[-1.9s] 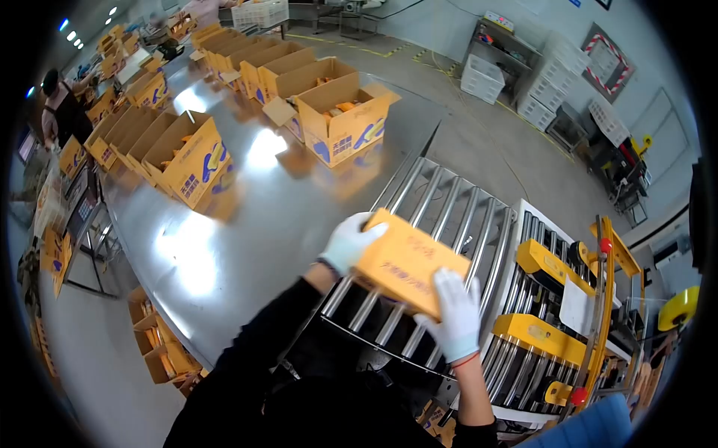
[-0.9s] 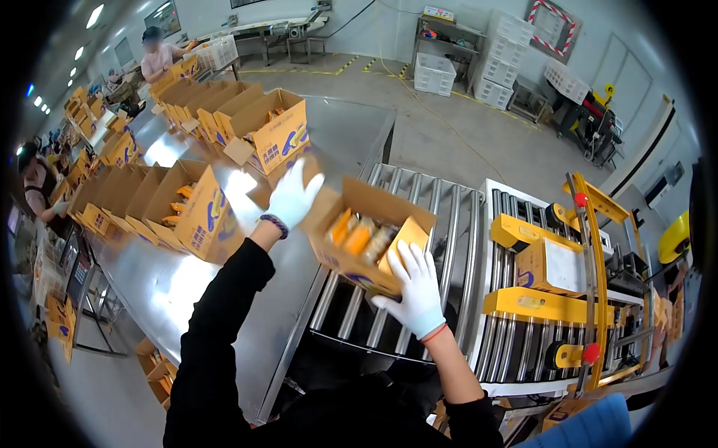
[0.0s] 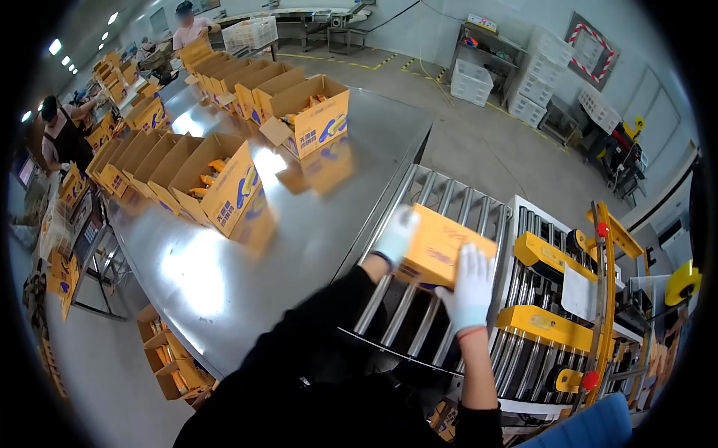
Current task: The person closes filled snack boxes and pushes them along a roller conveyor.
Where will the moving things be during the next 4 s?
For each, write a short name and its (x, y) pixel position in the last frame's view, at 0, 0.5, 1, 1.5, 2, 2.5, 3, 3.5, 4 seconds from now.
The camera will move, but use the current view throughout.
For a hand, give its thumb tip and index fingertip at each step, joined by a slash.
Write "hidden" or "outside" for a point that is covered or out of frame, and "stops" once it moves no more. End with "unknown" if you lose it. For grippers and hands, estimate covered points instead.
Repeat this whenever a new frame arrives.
orange cardboard snack box: (442, 249) (545, 278) (558, 294) hidden hidden hidden hidden hidden hidden
orange cardboard snack box: (219, 184) (215, 178) (347, 259) (358, 267) (515, 259) (557, 278) (557, 278) hidden hidden
orange cardboard snack box: (311, 115) (311, 115) (311, 115) (311, 115) (311, 115) (364, 153) (403, 248) (413, 256) (531, 274)
left hand: (419, 217)/(416, 214) (240, 176)/(233, 170) (313, 297)/(316, 284) (340, 236)/(323, 215) (470, 276)/(466, 261) (354, 180)/(357, 170) (370, 282)/(366, 237) (387, 228)/(384, 217) (374, 228)/(365, 214)
right hand: (441, 288)/(466, 246) (517, 278)/(516, 267) (368, 311)/(371, 265) (385, 287)/(410, 238) (475, 272)/(510, 239) (456, 284)/(474, 253) (418, 302)/(415, 287) (426, 306)/(440, 267) (502, 270)/(523, 247)

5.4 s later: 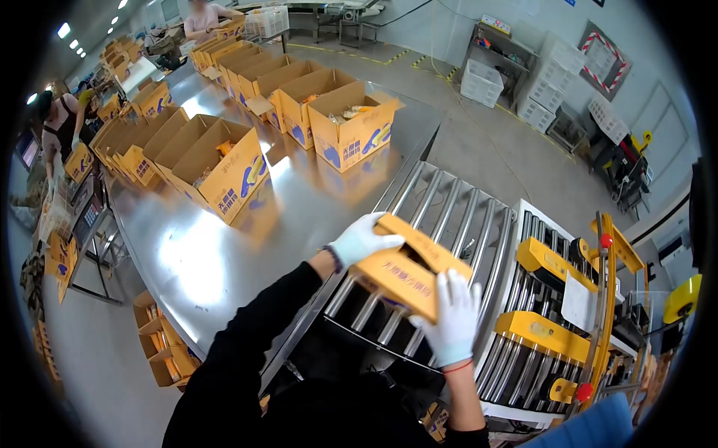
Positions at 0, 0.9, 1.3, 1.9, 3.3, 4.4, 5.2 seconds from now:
orange cardboard snack box: (409, 267) (554, 301) hidden hidden hidden hidden hidden
orange cardboard snack box: (222, 168) (233, 188) (385, 274) (397, 276) hidden hidden hidden
orange cardboard snack box: (351, 125) (351, 125) (351, 125) (351, 125) (407, 251) (534, 271) (581, 311)
orange cardboard snack box: (312, 103) (312, 103) (312, 103) (312, 103) (312, 103) (381, 124) (462, 256)
left hand: (402, 240)/(399, 227) (272, 196)/(257, 198) (373, 286)/(375, 273) (394, 235)/(383, 219) (394, 211)/(387, 199) (365, 131)/(358, 119) (426, 214)/(419, 200)
right hand: (418, 320)/(444, 276) (427, 297)/(429, 274) (405, 333)/(405, 300) (422, 323)/(444, 275) (423, 270)/(450, 224) (527, 295)/(534, 263) (431, 273)/(454, 234)

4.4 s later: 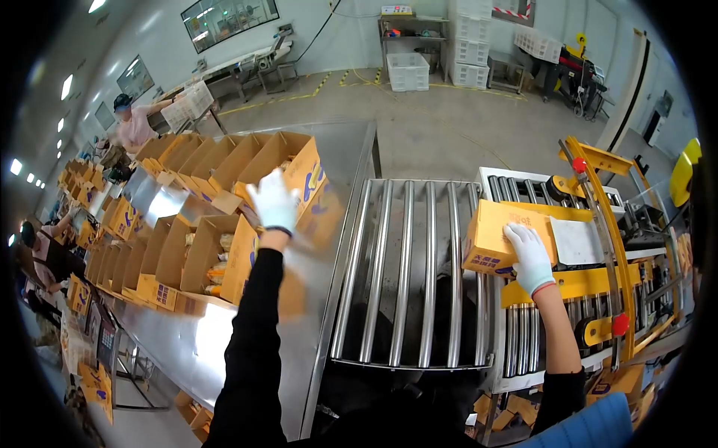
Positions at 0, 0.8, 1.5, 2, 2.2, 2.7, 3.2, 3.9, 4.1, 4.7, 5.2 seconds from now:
orange cardboard snack box: (507, 239) (576, 255) hidden hidden hidden hidden hidden hidden hidden hidden hidden
orange cardboard snack box: (286, 177) (386, 259) (511, 257) (552, 279) (552, 279) hidden hidden hidden hidden hidden hidden
orange cardboard snack box: (219, 261) (219, 261) (219, 261) (275, 296) (318, 298) (304, 309) (489, 264) (541, 274) (541, 274) hidden hidden
orange cardboard snack box: (174, 258) (174, 258) (174, 258) (174, 258) (174, 258) (174, 258) (174, 258) (281, 308) (286, 316) (300, 319) (499, 246)
left hand: (291, 182)/(280, 173) (376, 233)/(367, 222) (403, 286)/(397, 266) (277, 274)/(281, 268) (296, 295)/(293, 286) (288, 273)/(281, 262) (428, 283)/(426, 268) (282, 344)/(274, 335) (295, 343)/(288, 335) (312, 278)/(300, 280) (453, 262)/(448, 248)
right hand: (517, 260)/(508, 228) (401, 287)/(405, 242) (481, 265)/(481, 243) (354, 347)/(342, 311) (356, 335)/(345, 315) (335, 333)/(332, 288) (466, 258)/(482, 223) (360, 316)/(374, 272) (382, 324)/(372, 294) (356, 309)/(361, 269) (463, 261)/(474, 221)

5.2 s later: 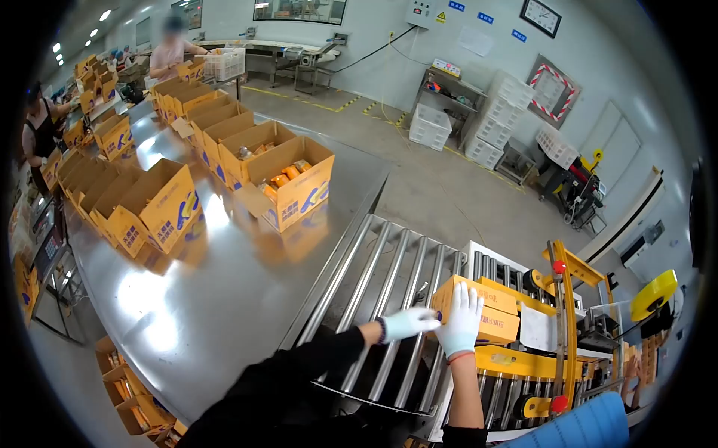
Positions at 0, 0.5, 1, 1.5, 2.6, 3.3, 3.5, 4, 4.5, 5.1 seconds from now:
orange cardboard snack box: (480, 312) (511, 325) hidden hidden hidden hidden hidden hidden hidden hidden
orange cardboard snack box: (289, 183) (316, 221) (340, 296) (377, 301) (519, 344) hidden hidden hidden hidden hidden
orange cardboard snack box: (160, 205) (160, 205) (160, 205) (160, 205) (299, 317) (426, 301) (476, 311) (513, 329) hidden hidden
orange cardboard snack box: (254, 153) (254, 153) (254, 153) (254, 153) (254, 153) (254, 153) (254, 153) (304, 246) (339, 304) (482, 323)
left hand: (429, 315)/(427, 302) (297, 252)/(301, 238) (338, 291)/(329, 282) (363, 269)/(353, 264) (290, 300)/(292, 298) (403, 293)/(396, 280) (391, 285)/(385, 268) (331, 232)/(321, 223) (349, 270)/(339, 262) (425, 336)/(424, 322)
right hand: (437, 317)/(460, 286) (395, 322)/(431, 287) (376, 326)/(386, 294) (388, 341)/(409, 301) (330, 360)/(327, 336) (412, 327)/(445, 288) (445, 315)/(475, 288) (370, 342)/(382, 312) (366, 310)/(382, 272) (436, 316)/(450, 289)

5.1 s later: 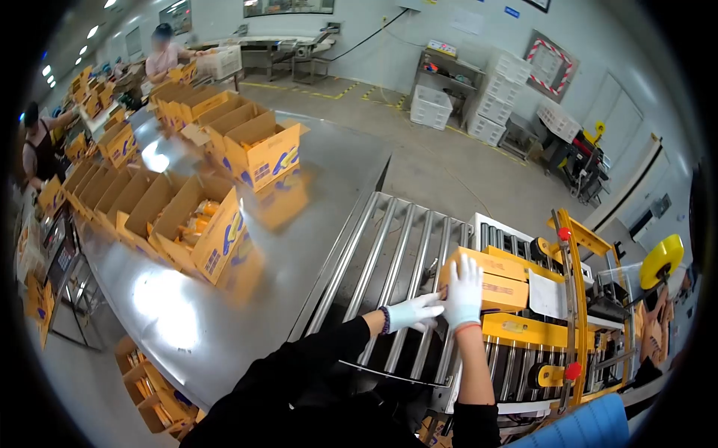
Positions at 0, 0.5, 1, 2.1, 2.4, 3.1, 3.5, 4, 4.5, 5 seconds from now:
orange cardboard snack box: (488, 282) (527, 309) (527, 309) hidden hidden hidden hidden hidden hidden hidden
orange cardboard snack box: (202, 227) (216, 229) (341, 282) (516, 282) (525, 293) hidden hidden hidden hidden hidden
orange cardboard snack box: (263, 150) (263, 150) (263, 150) (296, 164) (367, 263) (354, 269) (483, 282) (504, 302) (504, 302) hidden
orange cardboard snack box: (157, 212) (157, 212) (157, 212) (157, 212) (157, 212) (157, 212) (157, 212) (225, 239) (297, 278) (309, 278)
left hand: (437, 304)/(435, 291) (229, 252)/(228, 258) (331, 273)/(326, 265) (300, 190)/(293, 188) (303, 205)/(296, 199) (337, 242)/(335, 235) (456, 286)/(452, 284) (183, 233)/(178, 223) (259, 240)/(260, 248) (261, 237)/(264, 218)
right hand: (446, 285)/(458, 258) (424, 299)/(436, 275) (364, 307)/(370, 272) (458, 287)/(467, 264) (359, 320)/(375, 277) (366, 320)/(382, 277) (448, 295)/(468, 259) (466, 427)/(469, 385) (464, 444)/(470, 400) (467, 421)/(479, 362)

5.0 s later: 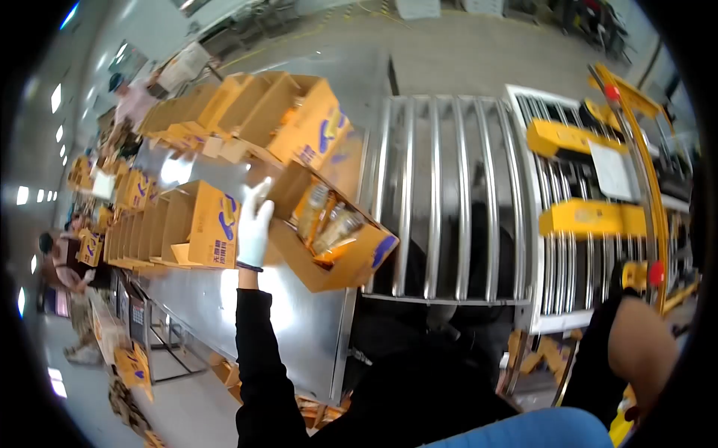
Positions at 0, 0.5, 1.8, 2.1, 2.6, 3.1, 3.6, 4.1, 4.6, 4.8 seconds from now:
orange cardboard snack box: (328, 227) (348, 226) (574, 161) (592, 174) hidden hidden hidden hidden hidden hidden
orange cardboard snack box: (297, 120) (297, 120) (301, 115) (316, 156) (373, 196) (439, 175) (566, 168) (602, 180) hidden hidden
orange cardboard snack box: (204, 224) (204, 224) (204, 224) (204, 224) (204, 224) (204, 224) (251, 209) (364, 195) (366, 203) (449, 171)
left hand: (271, 204)/(266, 183) (285, 231)/(283, 216) (322, 132)/(309, 114) (329, 140)/(320, 145) (351, 179)/(346, 171) (394, 157)/(392, 152) (276, 216)/(263, 208) (287, 200)/(295, 196) (321, 176)/(326, 166) (406, 160)/(395, 146)
right hand: (525, 408)/(533, 351) (458, 305)/(460, 245) (524, 172)/(531, 141) (441, 236)/(434, 199) (399, 206)/(394, 167) (452, 222)/(458, 169) (532, 180)/(533, 149) (389, 258)/(379, 233) (389, 256)/(389, 199) (463, 215)/(473, 158)

